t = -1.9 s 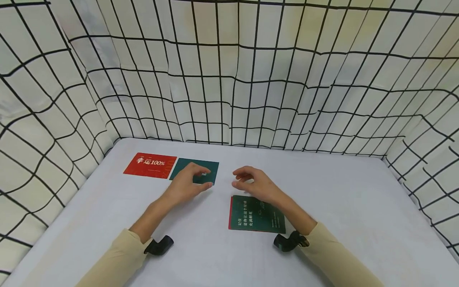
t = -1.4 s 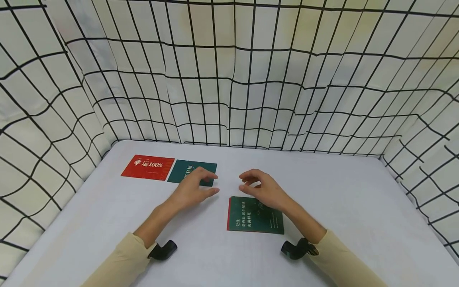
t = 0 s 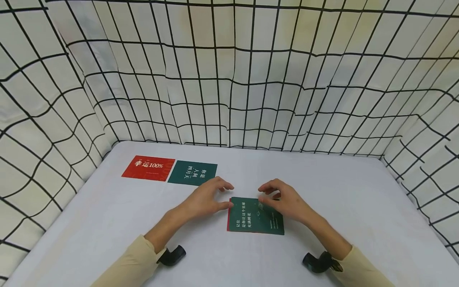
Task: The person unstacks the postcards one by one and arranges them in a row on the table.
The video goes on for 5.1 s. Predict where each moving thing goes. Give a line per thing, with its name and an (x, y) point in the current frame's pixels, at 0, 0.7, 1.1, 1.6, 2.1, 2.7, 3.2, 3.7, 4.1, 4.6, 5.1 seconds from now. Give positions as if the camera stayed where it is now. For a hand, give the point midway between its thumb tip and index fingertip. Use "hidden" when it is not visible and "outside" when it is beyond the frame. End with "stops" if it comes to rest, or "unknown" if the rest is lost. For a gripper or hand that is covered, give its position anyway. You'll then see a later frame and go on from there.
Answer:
green postcard with lines of small white text: (257, 216) (257, 216) (257, 216) (257, 215) (256, 215) (256, 215) (256, 215) (254, 208) (253, 202) (251, 196) (249, 189)
left hand: (224, 198) (230, 207) (232, 212) (232, 213) (232, 212) (231, 213) (232, 212) (231, 206) (230, 200) (228, 193) (226, 188)
right hand: (251, 195) (249, 213) (250, 220) (250, 219) (251, 219) (250, 218) (249, 216) (249, 209) (249, 206) (247, 198) (248, 192)

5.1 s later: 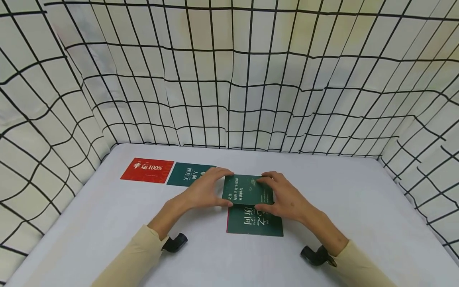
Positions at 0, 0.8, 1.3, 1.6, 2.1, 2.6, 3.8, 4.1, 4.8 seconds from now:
green postcard with lines of small white text: (248, 190) (245, 186) (240, 183) (239, 181) stops
left hand: (225, 189) (219, 184) (215, 181) (213, 180) (213, 178) (213, 178) (217, 179) (221, 179) (227, 191)
right hand: (247, 193) (245, 185) (241, 184) (239, 183) (238, 182) (238, 182) (242, 181) (244, 182) (249, 190)

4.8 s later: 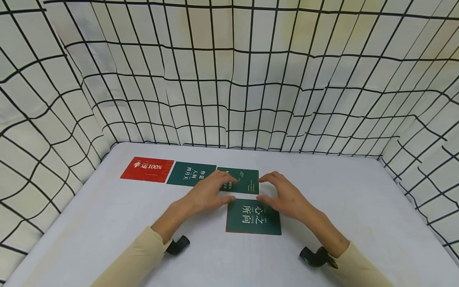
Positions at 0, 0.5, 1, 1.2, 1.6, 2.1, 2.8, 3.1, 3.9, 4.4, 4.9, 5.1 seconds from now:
green postcard with four large white characters: (254, 216) (254, 216) (254, 216) (254, 216) (254, 216) (253, 216) (253, 216) (254, 213) (259, 203) (263, 198) (264, 195) (265, 194)
left hand: (227, 191) (230, 199) (231, 206) (231, 207) (231, 210) (231, 214) (231, 214) (233, 212) (237, 204) (239, 199) (241, 196) (241, 196)
right hand: (249, 190) (249, 199) (249, 210) (248, 214) (247, 219) (248, 219) (248, 217) (250, 215) (255, 208) (259, 204) (263, 199) (264, 199)

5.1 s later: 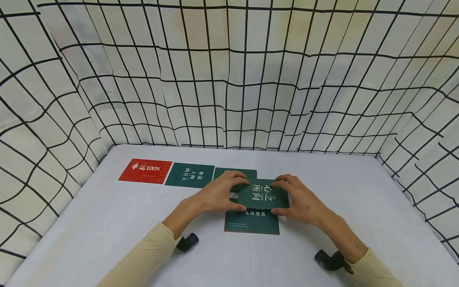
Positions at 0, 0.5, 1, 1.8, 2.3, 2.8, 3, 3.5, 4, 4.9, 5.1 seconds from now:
green postcard with four large white characters: (263, 194) (268, 192) (272, 185) (276, 181) (279, 181) stops
left hand: (239, 196) (241, 193) (245, 188) (250, 183) (253, 181) stops
right hand: (262, 198) (267, 195) (278, 185) (284, 185) (287, 185) (290, 186) (290, 186) (290, 185) (290, 188) (287, 184) (284, 183)

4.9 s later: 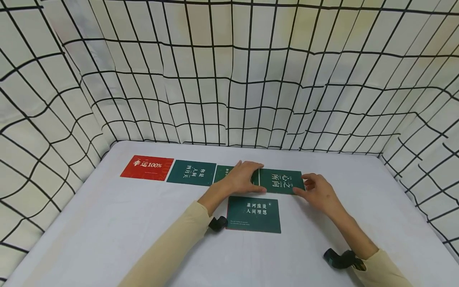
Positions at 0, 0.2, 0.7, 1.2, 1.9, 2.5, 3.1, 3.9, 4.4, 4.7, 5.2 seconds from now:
left hand: (256, 177) (256, 176) (255, 179) (252, 183) (248, 196) (243, 200) (241, 206) (240, 212) stops
right hand: (289, 183) (286, 182) (281, 183) (274, 187) (264, 197) (259, 203) (257, 210) (254, 219) (254, 218) (254, 217) (256, 214)

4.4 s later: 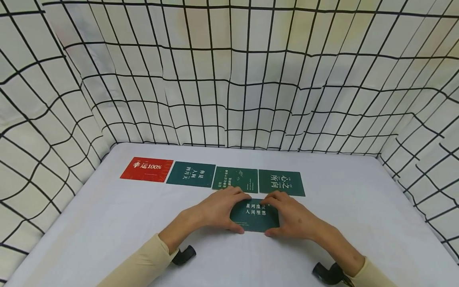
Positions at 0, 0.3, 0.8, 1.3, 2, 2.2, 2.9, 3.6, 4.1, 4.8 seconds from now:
green postcard with two rows of four white characters: (252, 215) (253, 215) (254, 212) (258, 206) (265, 199) (268, 196) (275, 186) (284, 181) (293, 178) (303, 176)
left hand: (240, 214) (240, 214) (240, 211) (239, 206) (242, 197) (244, 195) (251, 187) (260, 183) (264, 179) (273, 177)
right hand: (253, 218) (253, 218) (255, 214) (260, 208) (267, 202) (269, 199) (288, 184) (296, 179) (305, 175) (315, 174)

